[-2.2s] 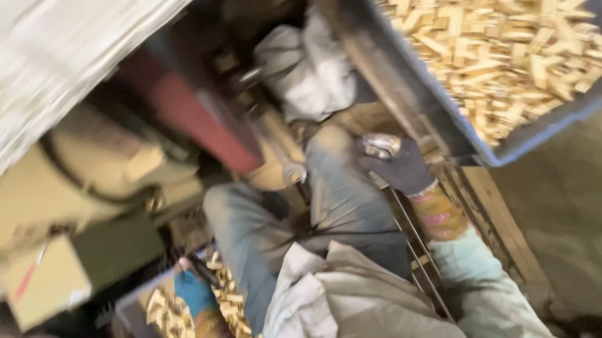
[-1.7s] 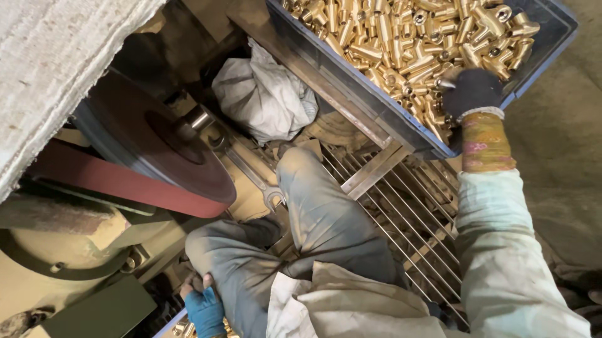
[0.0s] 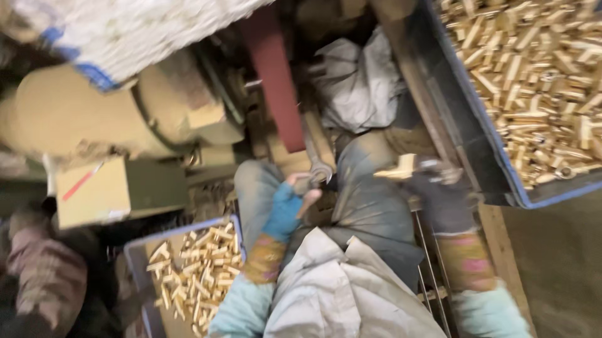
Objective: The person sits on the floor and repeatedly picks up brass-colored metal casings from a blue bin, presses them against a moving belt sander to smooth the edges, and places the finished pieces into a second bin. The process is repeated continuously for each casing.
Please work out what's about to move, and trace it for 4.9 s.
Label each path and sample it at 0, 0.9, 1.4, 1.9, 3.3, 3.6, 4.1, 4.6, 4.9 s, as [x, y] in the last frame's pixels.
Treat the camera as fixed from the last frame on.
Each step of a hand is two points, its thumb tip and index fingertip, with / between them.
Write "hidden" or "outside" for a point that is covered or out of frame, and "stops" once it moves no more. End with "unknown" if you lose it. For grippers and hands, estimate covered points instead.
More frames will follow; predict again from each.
brass T-shaped fitting: [399, 170] [316, 203] [311, 197] [307, 169] [307, 168] [302, 164] [304, 170] [301, 167] [299, 168]
left hand: [318, 193]/[311, 179] [299, 200]/[298, 198] [296, 193]/[295, 194] [288, 166]/[290, 170] [287, 164]/[287, 168] [287, 165]/[287, 167] [286, 164]/[284, 169] stops
right hand: [416, 183]/[410, 182] [326, 212]/[328, 194] [322, 209]/[320, 182] [330, 168]/[326, 159] [325, 153]/[325, 163] [323, 161]/[318, 156] [320, 156]/[318, 159] [319, 158]/[316, 155] [316, 159]/[315, 153]

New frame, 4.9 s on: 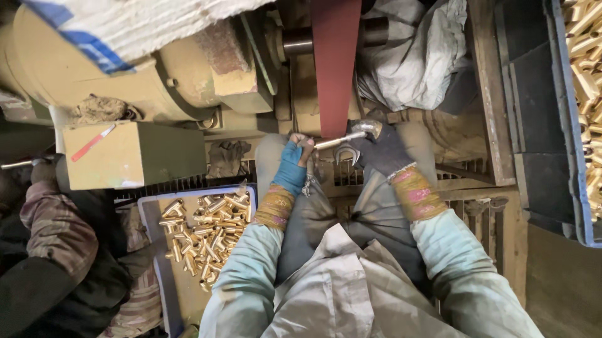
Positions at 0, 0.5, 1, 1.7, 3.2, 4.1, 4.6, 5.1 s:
brass T-shaped fitting: [328, 144] [328, 146] [334, 157] [336, 141] [331, 144] hidden hidden hidden
left hand: [312, 140]/[308, 143] [311, 141]/[307, 144] [313, 153]/[311, 154] [315, 136]/[316, 137] [307, 132]/[308, 136] [200, 215]/[199, 208] [238, 167]/[238, 159] [237, 157]/[234, 147]
right hand: [352, 140]/[351, 132] [349, 129]/[351, 128] [359, 165]/[355, 154] [360, 147]/[359, 142] [350, 132]/[348, 134] [380, 196]/[382, 179] [514, 138]/[525, 137] [593, 110]/outside

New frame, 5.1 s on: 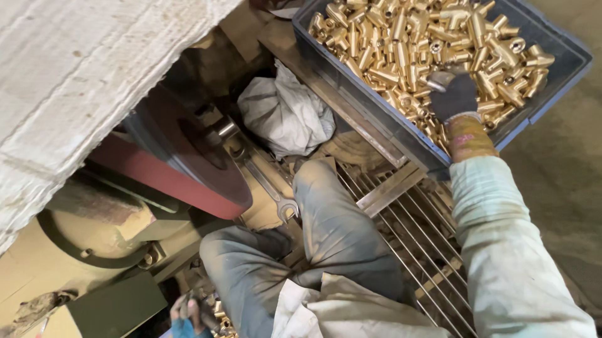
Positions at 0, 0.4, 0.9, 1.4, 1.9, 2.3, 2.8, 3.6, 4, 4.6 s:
brass T-shaped fitting: hidden hidden [292, 245] [277, 262] [268, 234] [267, 224] [270, 227] [263, 228] stops
left hand: [187, 293]/[181, 284] [260, 242]/[258, 234] [287, 251]/[278, 243] [263, 265]/[260, 264] [251, 237]/[254, 237] [251, 227]/[255, 229] [252, 227]/[253, 230] [246, 228]/[250, 229] stops
right hand: [430, 86]/[436, 76] [435, 84]/[456, 71] [307, 250]/[299, 238] [287, 275]/[282, 251] [287, 231]/[280, 221] [282, 218]/[277, 212] [281, 210]/[279, 214] [277, 223]/[273, 218] [273, 216]/[273, 215] [270, 216]/[271, 216]

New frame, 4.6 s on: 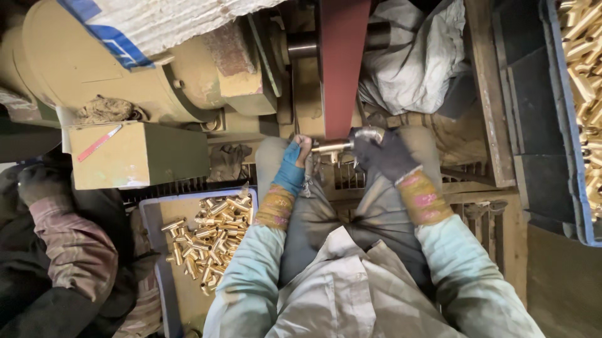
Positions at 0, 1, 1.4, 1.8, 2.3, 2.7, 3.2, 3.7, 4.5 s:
brass T-shaped fitting: [331, 149] [330, 154] [336, 156] [339, 151] [340, 155] [338, 151] [335, 155] [331, 149] [300, 184]
left hand: [310, 138]/[311, 143] [306, 143]/[310, 147] [317, 147]/[315, 147] [318, 142]/[316, 146] [317, 141]/[316, 146] [313, 139]/[317, 143] [311, 142]/[312, 145] [309, 141]/[312, 145] [283, 181]/[281, 172]
right hand: [357, 142]/[354, 142] [352, 145]/[352, 145] [361, 161]/[357, 150] [364, 152]/[360, 148] [367, 144]/[361, 149] [363, 150]/[358, 148] [356, 146]/[353, 151] [354, 151]/[353, 146] [340, 203]/[338, 189]

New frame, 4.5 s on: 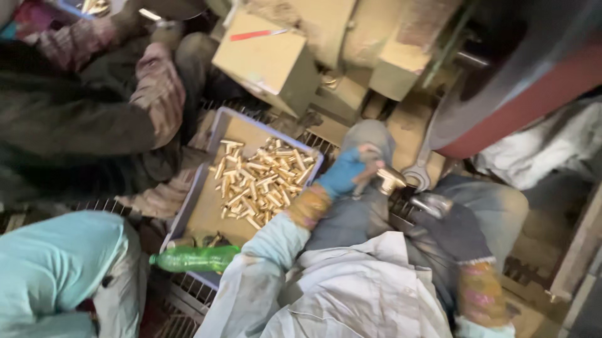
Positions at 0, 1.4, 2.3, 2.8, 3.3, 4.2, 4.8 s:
brass T-shaped fitting: hidden hidden [517, 254] [427, 225] [438, 204] [434, 176] [433, 181]
left hand: [379, 167]/[380, 159] [336, 145]/[330, 135] [443, 209]/[445, 202] [414, 209]/[414, 206] [418, 188]/[420, 186] [417, 158]/[411, 162] [417, 158]/[412, 163]
right hand: [421, 217]/[424, 204] outside [542, 283]/[562, 277] [432, 250]/[439, 237] [471, 236]/[477, 220] [467, 189]/[463, 184] [476, 184]/[463, 194]

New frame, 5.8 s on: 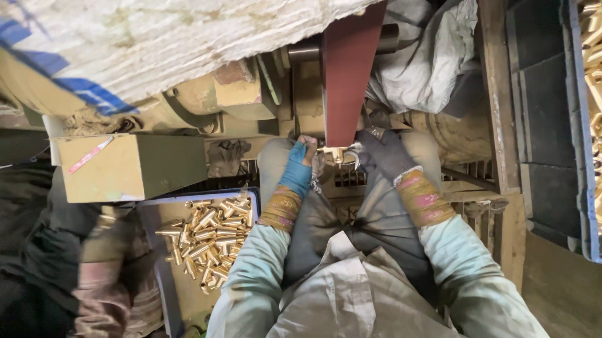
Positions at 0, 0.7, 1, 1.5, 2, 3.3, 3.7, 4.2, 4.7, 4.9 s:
brass T-shaped fitting: [336, 151] [330, 148] [331, 151] [335, 161] [343, 150] [341, 145] [340, 150] [335, 152] [324, 180] [299, 212]
left hand: [315, 141]/[313, 144] [312, 143]/[310, 146] [312, 143]/[310, 147] [309, 154]/[310, 155] [320, 142]/[320, 146] [319, 138]/[320, 143] [316, 138]/[317, 143] [312, 141]/[314, 146] [313, 170]/[310, 162] [284, 205]/[284, 198]
right hand: [362, 134]/[358, 140] [356, 145]/[353, 139] [353, 136]/[354, 136] [363, 164]/[361, 154] [373, 158]/[369, 147] [369, 150]/[365, 143] [365, 141]/[361, 146] [357, 149]/[356, 150] [337, 199]/[341, 190] [311, 230]/[311, 215]

